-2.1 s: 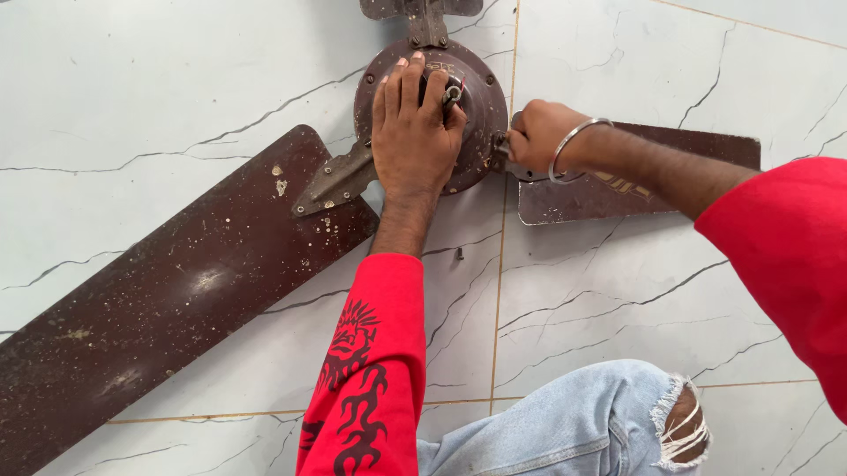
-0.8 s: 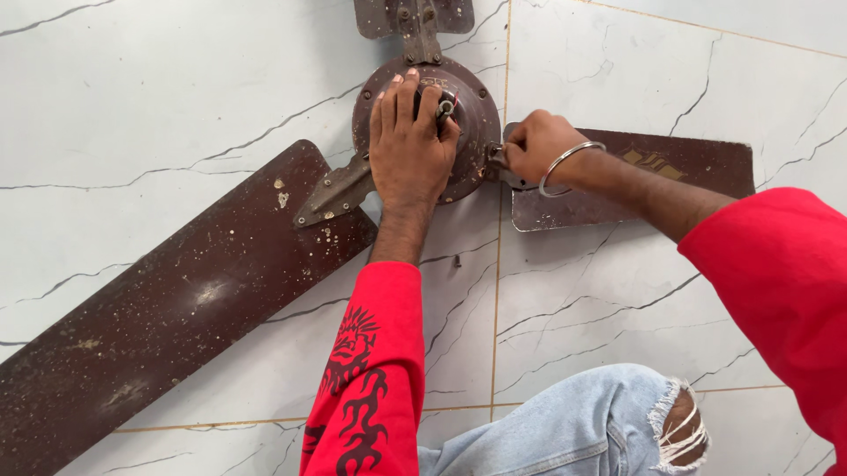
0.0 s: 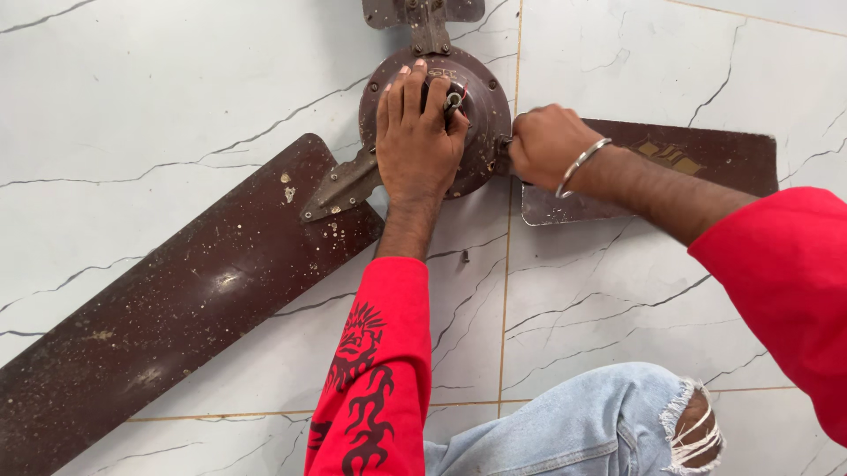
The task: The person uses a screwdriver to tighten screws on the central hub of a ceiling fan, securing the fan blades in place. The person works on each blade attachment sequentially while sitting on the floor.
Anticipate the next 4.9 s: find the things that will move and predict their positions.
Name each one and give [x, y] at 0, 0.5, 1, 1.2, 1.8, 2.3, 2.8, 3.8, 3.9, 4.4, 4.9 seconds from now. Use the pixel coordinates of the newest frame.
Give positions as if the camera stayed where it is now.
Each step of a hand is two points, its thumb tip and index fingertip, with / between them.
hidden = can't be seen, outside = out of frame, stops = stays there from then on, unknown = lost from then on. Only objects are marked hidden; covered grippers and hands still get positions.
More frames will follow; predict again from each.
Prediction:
right hand: [521, 141]/[531, 155] [508, 145]/[520, 169] [511, 139]/[518, 144] [525, 143]/[533, 146] [521, 138]/[525, 165] [523, 141]/[527, 150] [527, 149]/[545, 137] [517, 141]/[518, 146] [515, 142]/[520, 153] [516, 142]/[518, 151] [514, 144]/[525, 150]

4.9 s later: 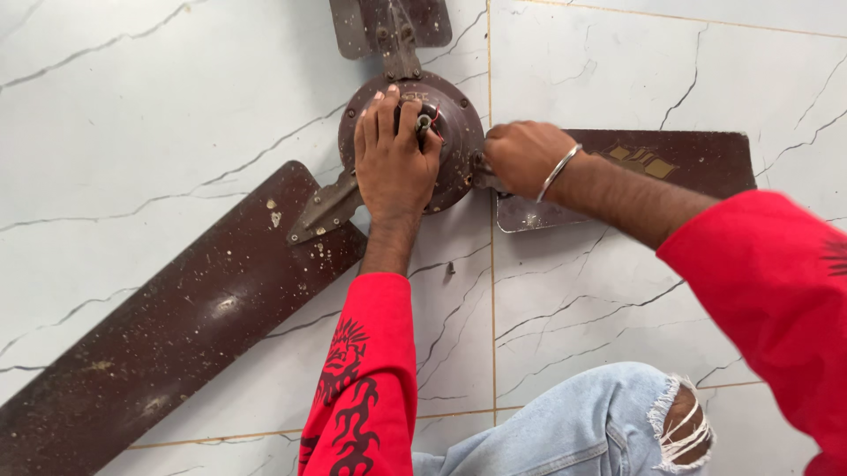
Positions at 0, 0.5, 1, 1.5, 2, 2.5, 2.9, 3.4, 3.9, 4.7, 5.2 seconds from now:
right hand: [493, 156]/[505, 161] [491, 153]/[497, 160] [498, 159]/[516, 154] [492, 158]/[492, 168] [506, 155]/[519, 170] [491, 156]/[513, 168] [488, 159]/[492, 175] [489, 156]/[496, 162] [491, 159]/[512, 173] [498, 151]/[504, 152] [495, 161]/[510, 159]

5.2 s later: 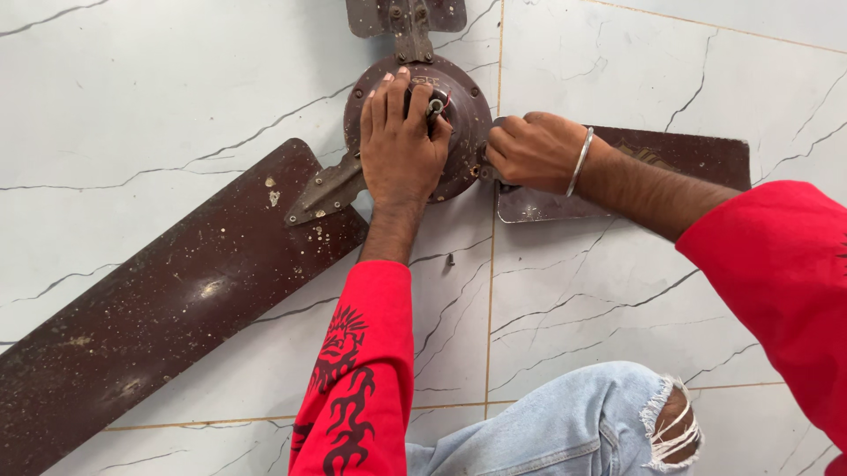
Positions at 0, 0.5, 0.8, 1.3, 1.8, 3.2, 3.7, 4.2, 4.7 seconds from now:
right hand: [505, 152]/[520, 151] [504, 147]/[518, 157] [509, 155]/[526, 145] [510, 137]/[508, 155] [508, 147]/[511, 145] [494, 140]/[515, 161] [502, 152]/[515, 152] [485, 147]/[495, 173] [497, 153]/[508, 149]

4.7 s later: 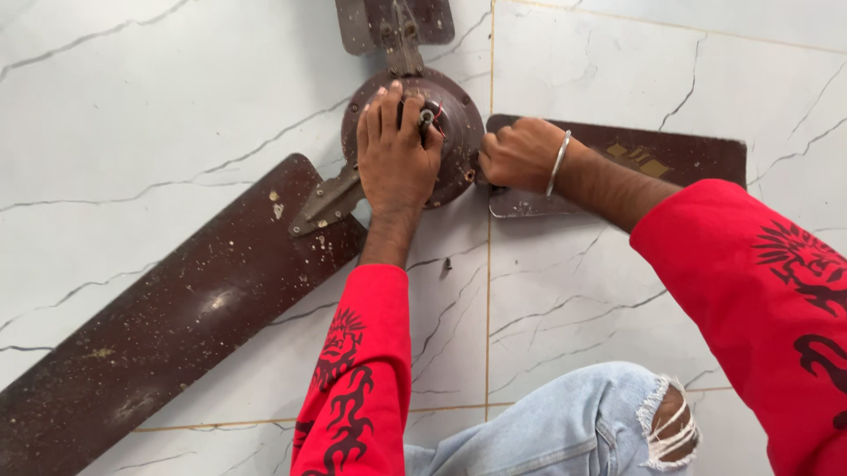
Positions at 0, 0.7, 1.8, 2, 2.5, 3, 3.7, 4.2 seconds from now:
right hand: [499, 159]/[510, 155] [494, 154]/[502, 152] [489, 156]/[492, 150] [494, 152]/[495, 147] [494, 154]/[493, 151] stops

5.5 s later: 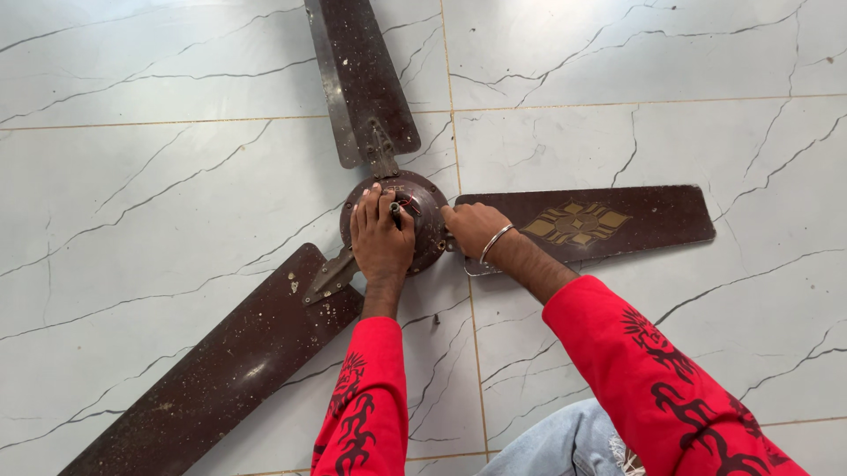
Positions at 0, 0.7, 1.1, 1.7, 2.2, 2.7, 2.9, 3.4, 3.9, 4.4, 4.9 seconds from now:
right hand: [463, 234]/[457, 219] [454, 219]/[465, 214] [461, 223]/[471, 228] [469, 229]/[475, 233] [470, 232]/[475, 231] [461, 232]/[474, 232] [473, 233]/[479, 232] [471, 236]/[472, 225] [475, 233]/[470, 228] [457, 230]/[468, 233] [461, 222]/[470, 225]

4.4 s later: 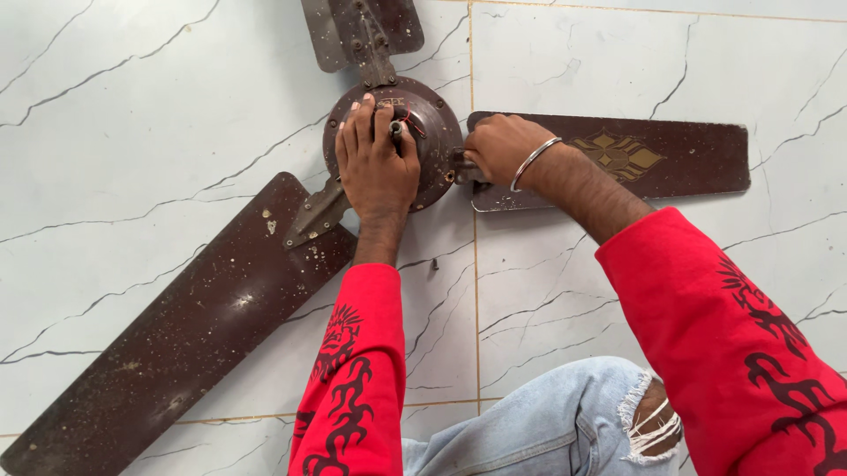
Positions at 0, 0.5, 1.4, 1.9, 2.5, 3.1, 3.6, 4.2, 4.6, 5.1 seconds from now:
right hand: [467, 155]/[477, 158] [474, 145]/[482, 149] [468, 152]/[481, 152] [475, 155]/[482, 152] [484, 160]/[482, 154] [469, 159]/[485, 159] [479, 157]/[483, 155] [482, 160]/[487, 160] [481, 158]/[488, 159] [476, 157]/[484, 156]

